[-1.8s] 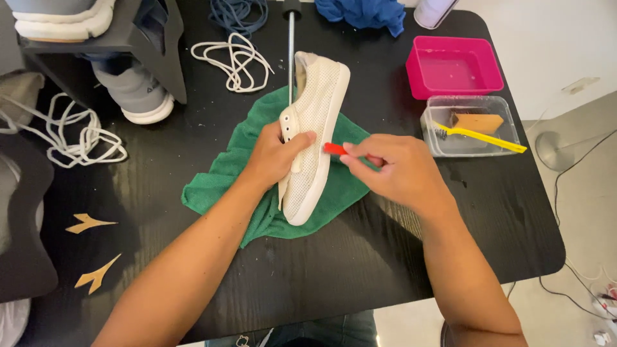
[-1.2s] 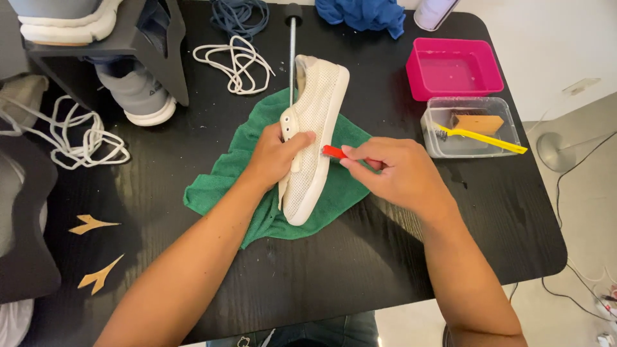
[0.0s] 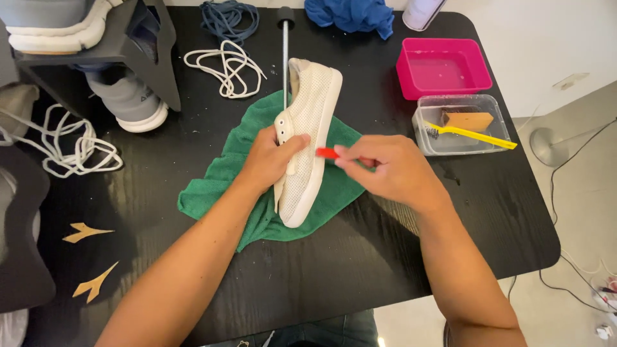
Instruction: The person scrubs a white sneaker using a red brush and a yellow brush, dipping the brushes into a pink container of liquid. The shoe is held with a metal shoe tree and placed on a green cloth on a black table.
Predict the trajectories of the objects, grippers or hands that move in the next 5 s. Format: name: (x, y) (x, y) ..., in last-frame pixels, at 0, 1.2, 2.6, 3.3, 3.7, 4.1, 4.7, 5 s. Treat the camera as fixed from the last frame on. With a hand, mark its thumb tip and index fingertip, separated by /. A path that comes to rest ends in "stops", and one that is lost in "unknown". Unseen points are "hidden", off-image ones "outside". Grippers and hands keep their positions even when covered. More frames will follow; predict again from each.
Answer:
red brush: (351, 158) (352, 163) (387, 150) (363, 179) (350, 185) (344, 190) (341, 202) (339, 186)
left hand: (309, 136)/(305, 142) (309, 138)/(305, 143) (300, 125)/(299, 131) (302, 125)/(301, 132) (302, 128)/(300, 133) (302, 128)/(299, 137) (295, 126)/(293, 140) (297, 128)/(293, 142)
right hand: (342, 162)/(341, 163) (334, 163)/(342, 175) (389, 133)/(366, 122) (334, 164)/(329, 150) (334, 168)/(322, 160) (324, 168)/(316, 163) (329, 176)/(314, 174) (328, 162)/(317, 163)

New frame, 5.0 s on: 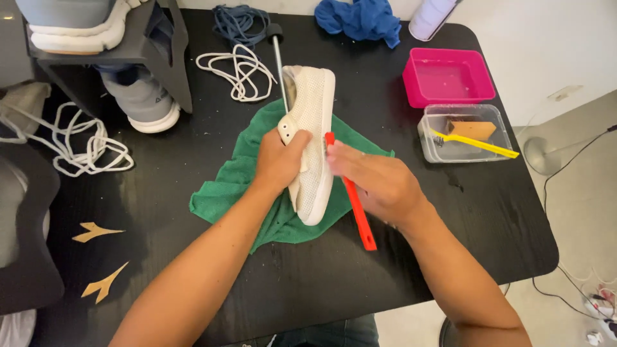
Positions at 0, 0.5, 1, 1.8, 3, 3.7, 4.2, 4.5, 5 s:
white sneaker with metal shoe tree: (310, 143) (300, 134) (288, 122) (292, 120) (303, 139) (313, 150) stops
red brush: (351, 191) (423, 178) (373, 155) (365, 159) (351, 174) (345, 191) (348, 189) (353, 181) (358, 155)
left hand: (306, 133)/(302, 146) (303, 125)/(299, 124) (319, 135)/(250, 99) (327, 143)/(244, 100) (307, 132)/(300, 117) (313, 125)/(320, 128) (313, 127)/(317, 132) stops
right hand: (340, 167)/(329, 168) (387, 162)/(383, 147) (346, 171)/(351, 138) (343, 175)/(345, 143) (348, 175)/(335, 168) (328, 195)/(327, 183) (331, 197)/(350, 204) (333, 185)/(349, 194) (343, 159)/(355, 165)

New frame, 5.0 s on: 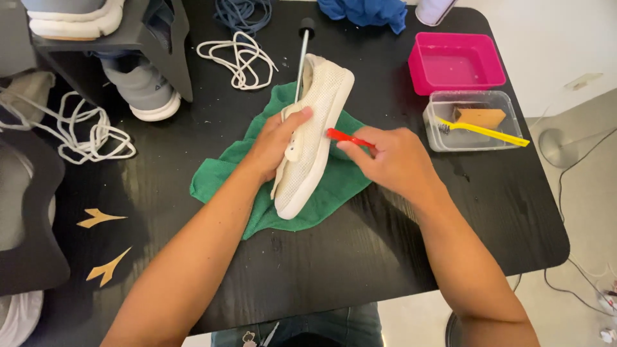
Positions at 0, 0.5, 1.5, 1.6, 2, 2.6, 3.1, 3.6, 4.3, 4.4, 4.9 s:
red brush: (360, 142) (350, 163) (373, 114) (372, 111) (352, 143) (355, 164) (356, 168) (360, 172) (364, 159) (359, 169) (360, 161)
left hand: (313, 111)/(316, 116) (311, 114)/(314, 121) (317, 123)/(317, 130) (317, 123)/(317, 130) (310, 118)/(308, 129) (317, 118)/(313, 123) (318, 119)/(313, 124) stops
right hand: (344, 145)/(357, 152) (326, 173)/(344, 173) (358, 114)/(370, 120) (359, 112)/(370, 121) (340, 145)/(350, 154) (338, 167)/(353, 177) (336, 173)/(348, 184) (347, 180)/(357, 185) (352, 164)/(356, 170) (348, 175)/(355, 181) (351, 167)/(359, 177)

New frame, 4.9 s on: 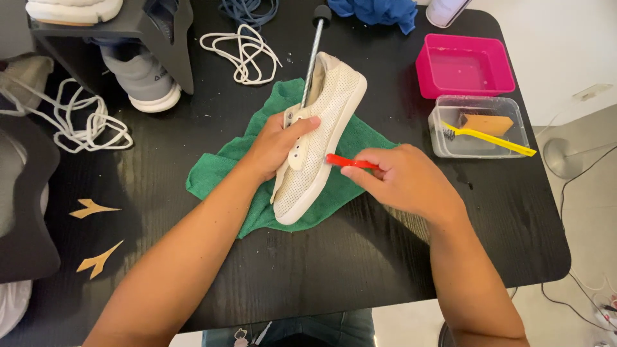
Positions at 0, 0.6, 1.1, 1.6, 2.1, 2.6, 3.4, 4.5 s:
red brush: (361, 164) (361, 163) (359, 175) (364, 161) (360, 174) (356, 180) (361, 178) (362, 164)
right hand: (351, 170)/(358, 180) (350, 168)/(353, 181) (343, 182)/(351, 190) (353, 167)/(358, 173) (352, 177)/(357, 183) (345, 184)/(344, 187) (352, 182)/(349, 184) (350, 169)/(351, 171)

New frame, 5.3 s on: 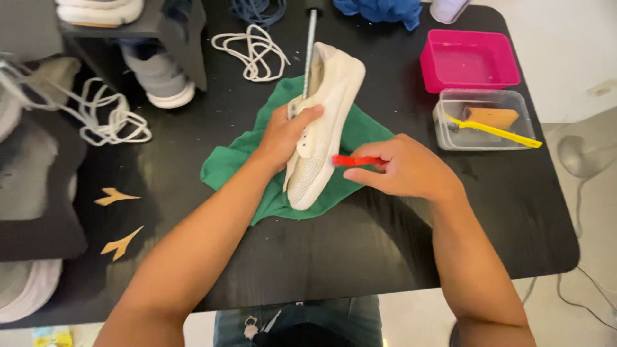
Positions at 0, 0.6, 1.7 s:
red brush: (366, 161) (372, 135) (387, 106)
left hand: (326, 107)/(320, 112) (327, 119)/(323, 123) (323, 121)/(327, 119)
right hand: (348, 173)/(353, 172) (359, 138)/(364, 146) (381, 106)/(382, 119)

